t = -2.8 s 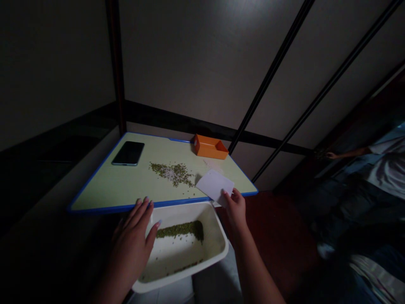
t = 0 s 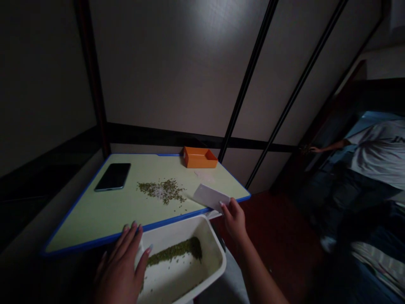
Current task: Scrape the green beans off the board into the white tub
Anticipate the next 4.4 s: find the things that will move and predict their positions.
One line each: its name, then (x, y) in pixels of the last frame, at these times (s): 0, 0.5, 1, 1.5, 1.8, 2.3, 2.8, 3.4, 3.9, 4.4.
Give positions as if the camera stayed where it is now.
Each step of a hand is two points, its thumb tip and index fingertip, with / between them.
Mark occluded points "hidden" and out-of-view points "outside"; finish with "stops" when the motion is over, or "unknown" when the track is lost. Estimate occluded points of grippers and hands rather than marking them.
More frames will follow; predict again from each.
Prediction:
white card scraper: (211, 198) (194, 213) (204, 206) (201, 209) (199, 207) (209, 189) (201, 206) (206, 206) (202, 201) (205, 188)
right hand: (221, 204)/(223, 209) (210, 218)/(200, 216) (217, 215)/(209, 210) (214, 216)/(206, 214) (214, 216)/(205, 213) (218, 196)/(213, 197) (216, 213)/(206, 208) (218, 212)/(209, 209) (215, 209)/(206, 204) (216, 195)/(210, 194)

